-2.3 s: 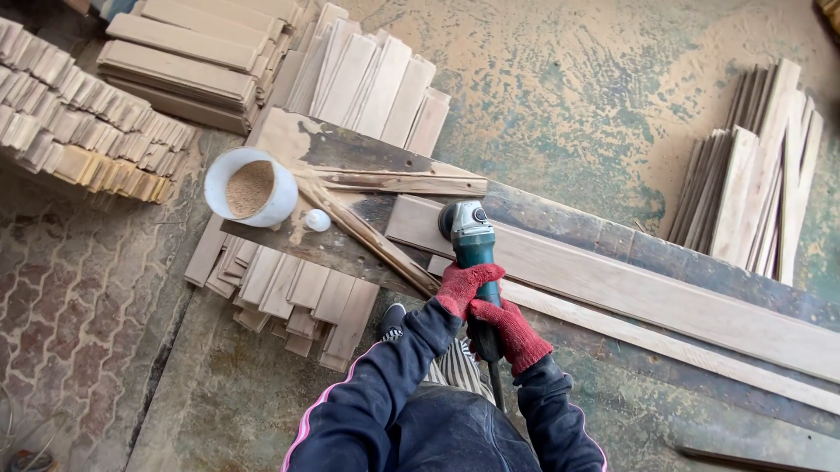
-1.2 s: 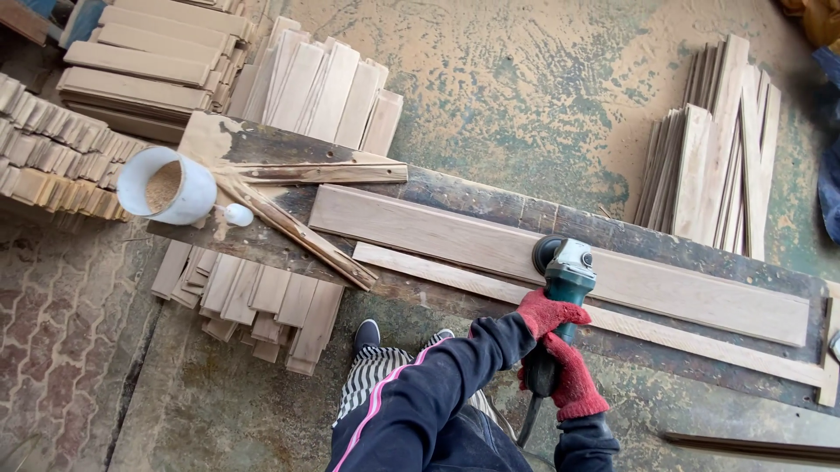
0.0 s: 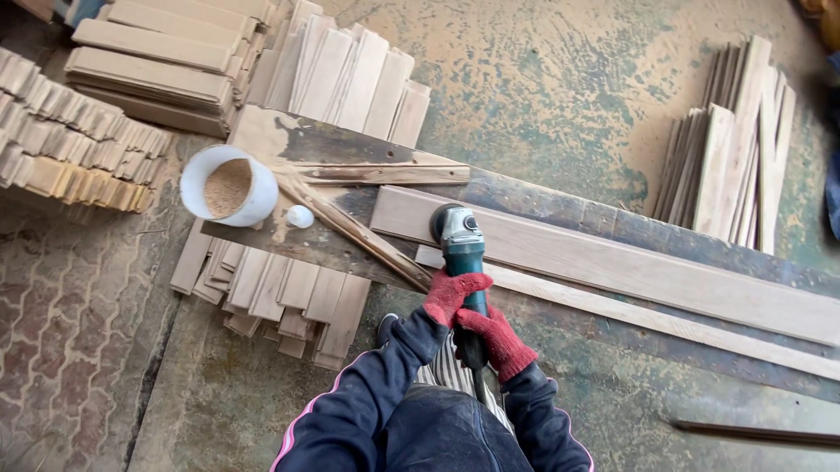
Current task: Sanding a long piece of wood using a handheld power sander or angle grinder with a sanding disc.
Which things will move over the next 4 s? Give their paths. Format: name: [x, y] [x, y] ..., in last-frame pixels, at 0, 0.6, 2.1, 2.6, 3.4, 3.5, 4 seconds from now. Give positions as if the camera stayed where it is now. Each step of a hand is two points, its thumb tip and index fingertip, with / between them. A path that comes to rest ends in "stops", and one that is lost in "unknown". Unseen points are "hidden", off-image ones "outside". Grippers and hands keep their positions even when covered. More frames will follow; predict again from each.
teal angle grinder with sanding disc: [465, 265] [613, 318] [488, 277] [411, 249] [483, 281] [458, 276] [420, 244]
left hand: [488, 278]/[475, 270] [636, 344]/[616, 330] [504, 295]/[492, 284] [438, 256]/[426, 254] [499, 300]/[491, 288] [476, 294]/[468, 282] [447, 255]/[436, 250]
right hand: [449, 320]/[457, 320] [599, 362]/[577, 361] [482, 324]/[475, 326] [410, 298]/[422, 302] [479, 330]/[472, 332] [457, 325]/[453, 326] [415, 289]/[426, 293]

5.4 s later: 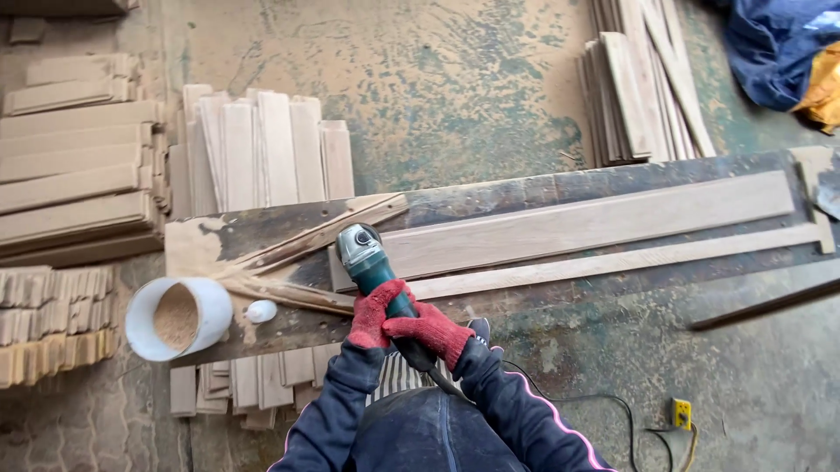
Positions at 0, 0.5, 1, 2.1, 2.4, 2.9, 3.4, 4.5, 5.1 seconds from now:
teal angle grinder with sanding disc: [377, 279] [533, 249] [590, 245] [445, 267] [576, 265] [502, 276] [361, 299] [549, 270] [355, 290]
left hand: [407, 280]/[401, 281] [555, 261]/[536, 255] [618, 257]/[596, 250] [470, 270]/[454, 268] [600, 282]/[577, 271] [525, 286]/[507, 277] [388, 292]/[380, 295] [578, 283]/[556, 275] [388, 286]/[377, 287]
right hand: [385, 329]/[396, 324] [538, 297]/[538, 297] [598, 286]/[581, 294] [458, 321]/[463, 317] [577, 311]/[558, 315] [514, 326]/[510, 330] [381, 347]/[389, 341] [562, 313]/[549, 321] [374, 335]/[386, 335]

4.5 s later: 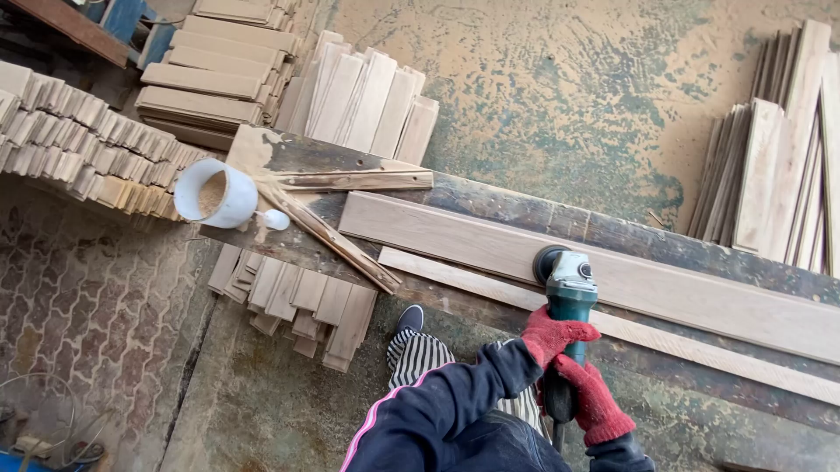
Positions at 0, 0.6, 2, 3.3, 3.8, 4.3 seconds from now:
teal angle grinder with sanding disc: [568, 311] [370, 253] [407, 259] outside outside outside
left hand: [589, 335]/[574, 319] [401, 262]/[394, 260] [425, 257]/[426, 261] outside outside [673, 395]/[660, 378]
right hand: [563, 360]/[549, 363] [364, 298]/[379, 304] [400, 303]/[412, 300] outside outside outside

